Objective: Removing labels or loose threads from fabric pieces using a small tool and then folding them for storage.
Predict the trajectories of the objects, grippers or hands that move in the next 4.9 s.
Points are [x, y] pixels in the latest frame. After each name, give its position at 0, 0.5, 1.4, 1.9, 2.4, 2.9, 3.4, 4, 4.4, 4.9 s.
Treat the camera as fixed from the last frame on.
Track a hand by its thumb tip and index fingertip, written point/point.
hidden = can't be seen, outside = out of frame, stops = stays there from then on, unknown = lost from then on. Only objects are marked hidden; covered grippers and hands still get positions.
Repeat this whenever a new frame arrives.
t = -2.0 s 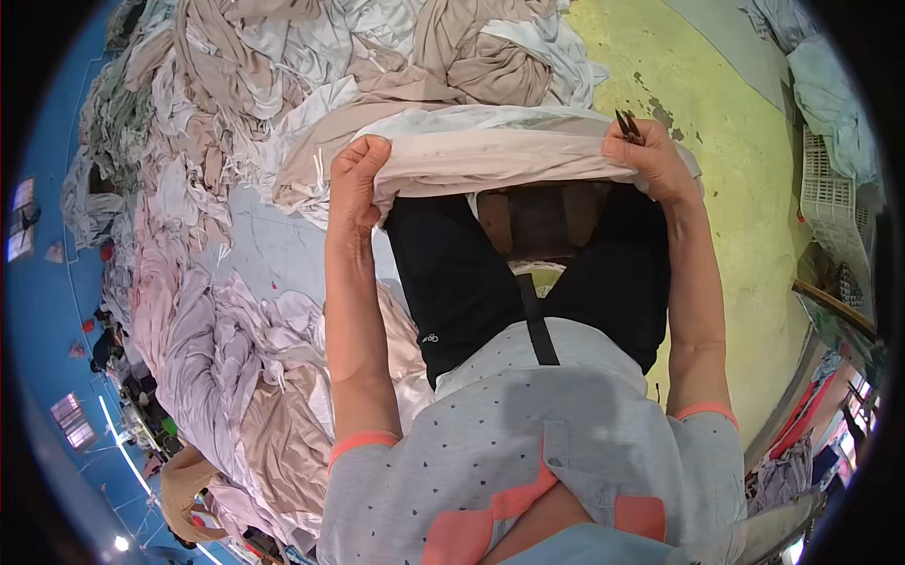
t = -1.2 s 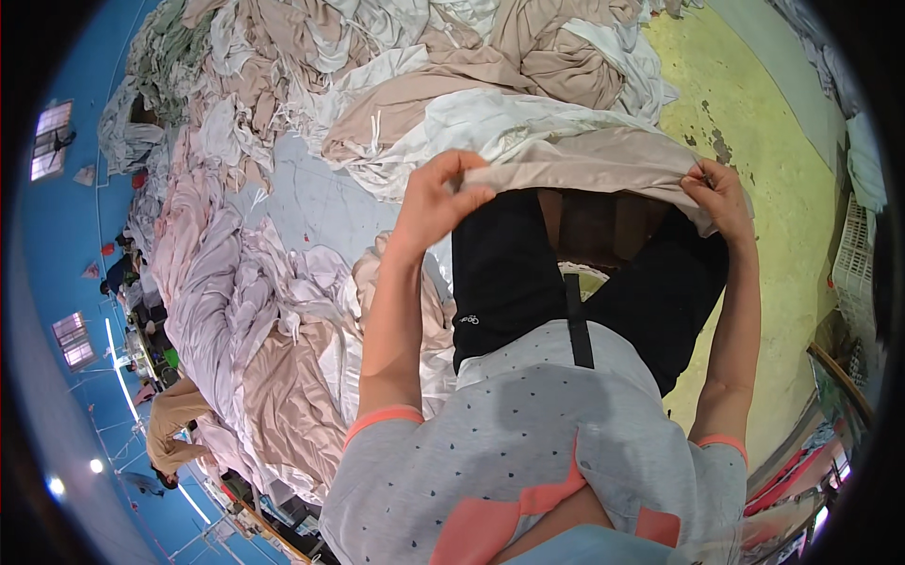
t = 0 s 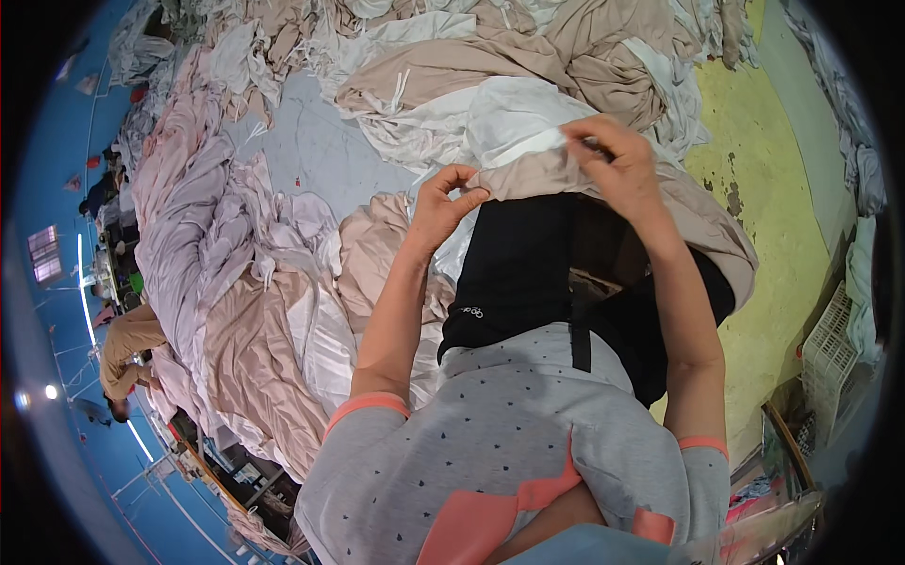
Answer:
beige and white fabric piece: [544, 148] [531, 160] [689, 314] [605, 207] [615, 201] [628, 201] [640, 209] [639, 212] [637, 222] [628, 229]
small black thread snips: [594, 145] [704, 194] hidden [752, 272] [737, 264] [738, 270] [740, 273] [741, 288] [733, 297] [737, 297]
left hand: [486, 194]/[480, 177] [497, 203]/[492, 201] [415, 179]/[425, 173] [527, 176]/[525, 187] [520, 165]/[522, 175] [524, 178]/[523, 176] [519, 170]/[515, 169] [505, 169]/[500, 170] [470, 253]/[485, 253] [476, 260]/[491, 261]
right hand: [577, 146]/[573, 125] [542, 190]/[546, 179] unknown

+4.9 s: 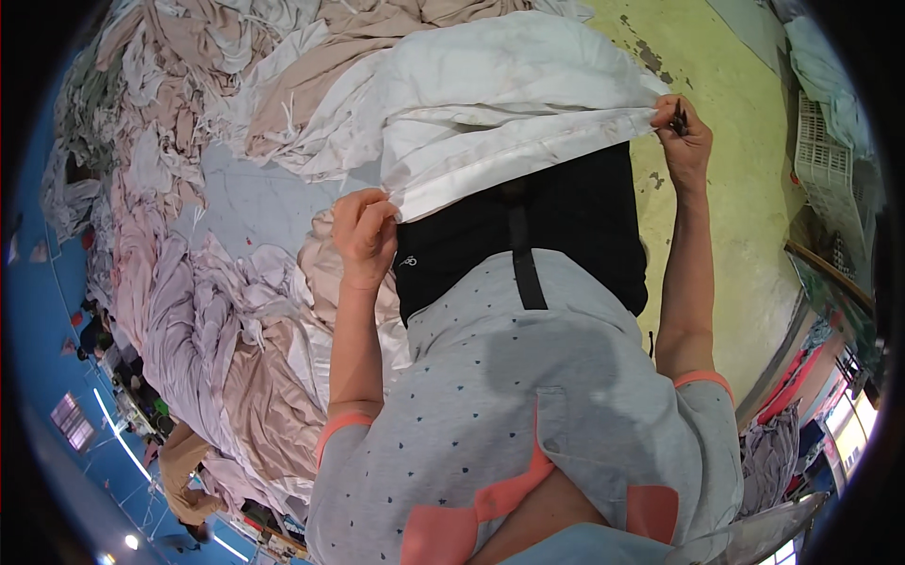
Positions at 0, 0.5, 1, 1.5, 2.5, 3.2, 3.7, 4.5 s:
small black thread snips: [679, 120] [669, 123] [670, 150] [565, 140] [594, 136] [569, 139] [564, 143] [584, 136]
left hand: [382, 215]/[390, 207] [385, 216]/[397, 203] [532, 151]/[534, 155] [530, 145]/[534, 143] [556, 152]/[553, 139] [534, 144]/[530, 149] stops
right hand: [655, 123]/[658, 119] [648, 129]/[648, 125] [660, 132]/[654, 114] [554, 146]/[553, 130] [569, 139]/[577, 137] [574, 150]/[569, 126] [570, 155]/[567, 135] [591, 142]/[582, 127]

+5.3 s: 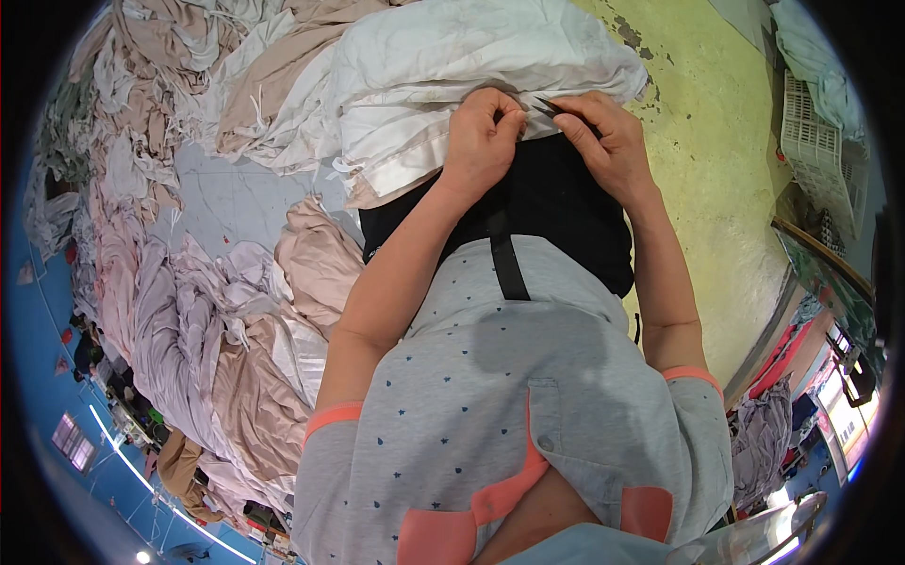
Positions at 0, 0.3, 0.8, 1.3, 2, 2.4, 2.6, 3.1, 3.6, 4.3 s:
small black thread snips: [554, 112] [545, 123] [535, 122] [590, 105] [630, 129] [609, 112] [600, 112] [588, 117] [605, 123] [626, 93]
left hand: [519, 115]/[514, 119] [512, 111]/[513, 117] [511, 114]/[510, 120] [506, 184]/[505, 179] [504, 152]/[506, 128] [562, 102]/[558, 88] [559, 108]/[554, 103] [559, 106]/[562, 113] [565, 104]/[567, 111] [537, 98]/[539, 104]
right hand: [562, 120]/[556, 102] [556, 132]/[559, 112] [548, 134]/[548, 118] [587, 116]/[583, 102] [609, 114]/[616, 95] [592, 104]/[594, 89] [589, 113]/[591, 96] [575, 117]/[578, 104] [587, 115]/[594, 113] [595, 93]/[601, 109]

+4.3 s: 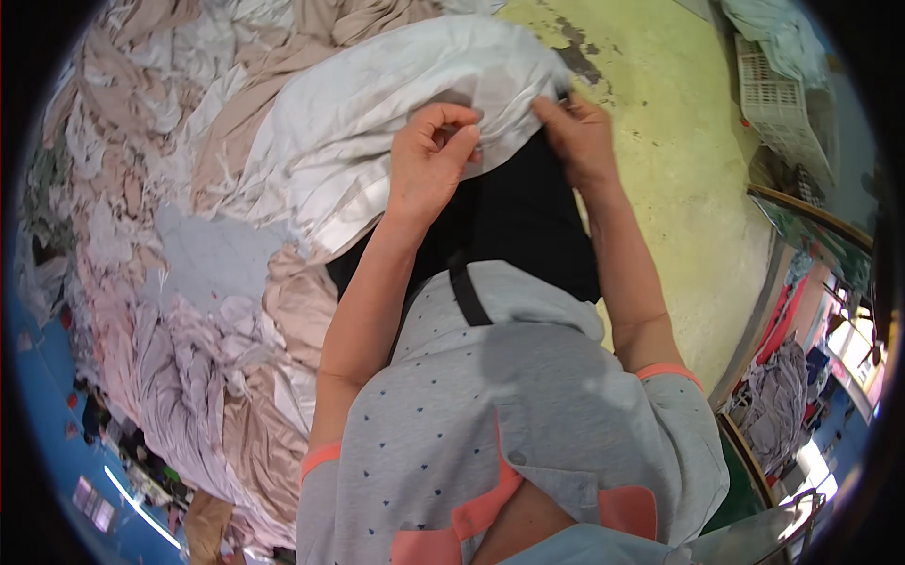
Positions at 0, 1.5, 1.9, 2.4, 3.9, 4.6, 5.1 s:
beige and white fabric piece: [403, 96] [385, 125] [405, 116] [409, 118] [403, 123] [401, 130] [401, 130]
small black thread snips: [564, 100] [617, 77] [609, 80] [603, 88] [511, 142] [495, 157] [466, 190]
left hand: [472, 127]/[476, 131] [330, 230]/[346, 223] [313, 245]/[321, 240] [464, 173]/[473, 179] [493, 234]/[485, 229] [453, 177]/[448, 184] [443, 184]/[442, 194]
right hand: [533, 107]/[542, 122] [587, 78]/[599, 90] [580, 81]/[596, 101] [580, 88]/[587, 94] [490, 151]/[495, 157] [492, 169]/[490, 144] [486, 197]/[473, 179]

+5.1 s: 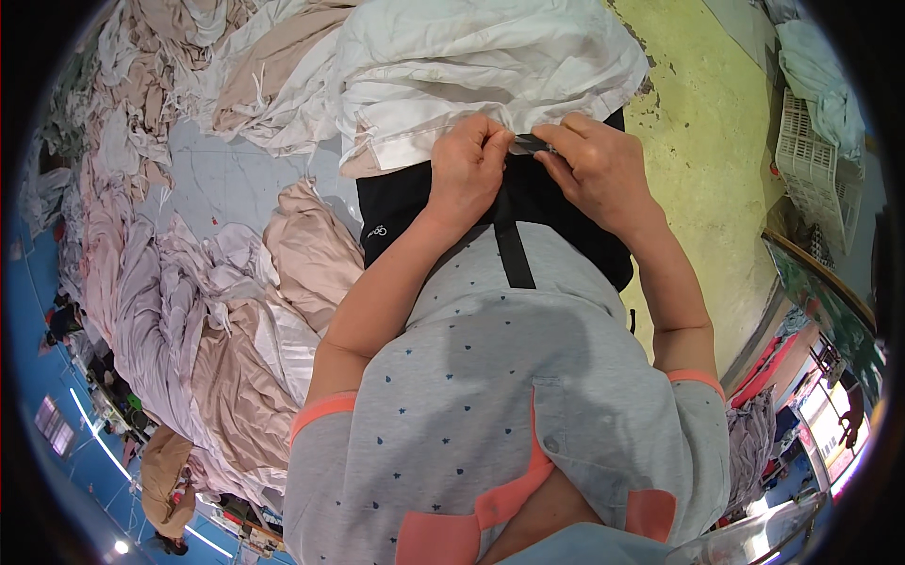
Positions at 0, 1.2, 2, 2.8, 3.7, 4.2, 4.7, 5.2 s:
small black thread snips: [532, 143] [573, 124] [558, 137] [540, 129] [547, 128] [553, 124] [563, 124] [555, 137]
left hand: [505, 134]/[500, 145] [512, 183]/[503, 181] [523, 155]/[523, 136] [514, 134]/[508, 120] [517, 138]/[517, 126] [517, 133]/[516, 127] [521, 139]/[518, 134] [520, 133]/[511, 123]
right hand: [549, 155]/[543, 133] [583, 136]/[582, 113] [547, 142]/[551, 117] [530, 136]/[532, 124] [535, 135]/[535, 128] [543, 132]/[549, 125] [547, 128]/[548, 125] [555, 150]/[557, 124]

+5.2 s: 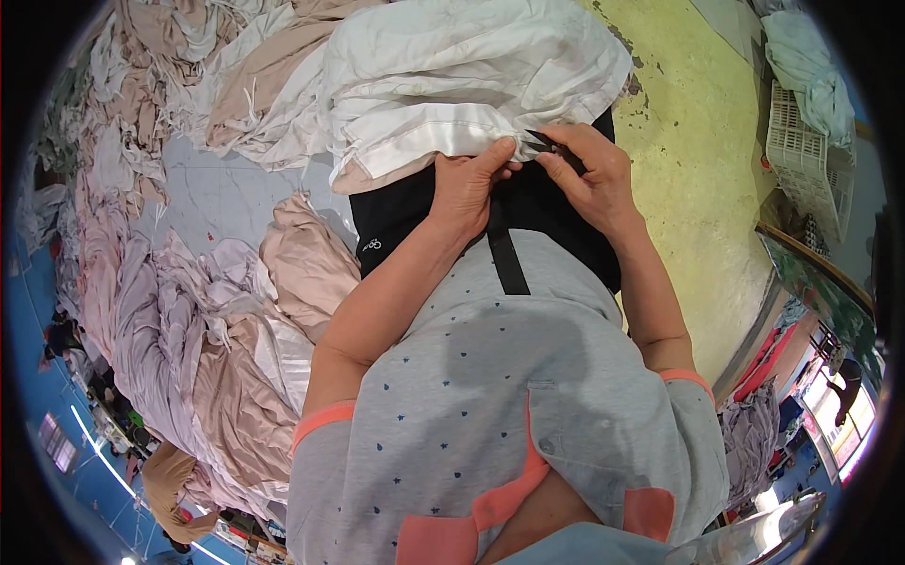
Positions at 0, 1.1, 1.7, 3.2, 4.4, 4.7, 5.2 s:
beige and white fabric piece: [467, 78] [463, 78] [468, 75] [375, 80] [363, 124] [360, 126] [350, 134]
small black thread snips: [546, 144] [536, 147] [611, 137] [519, 111] [475, 156] [474, 164] [484, 171]
left hand: [511, 141]/[502, 131] [514, 144]/[509, 138] [485, 136]/[481, 127] [245, 218]/[249, 203] [215, 273]/[216, 254] [217, 274]/[219, 255] [222, 269]/[222, 251]
right hand: [546, 157]/[548, 131] [541, 156]/[541, 136] [576, 136]/[599, 93] [515, 111]/[501, 90] [477, 150]/[464, 141] [476, 159]/[468, 151] [483, 162]/[475, 156]

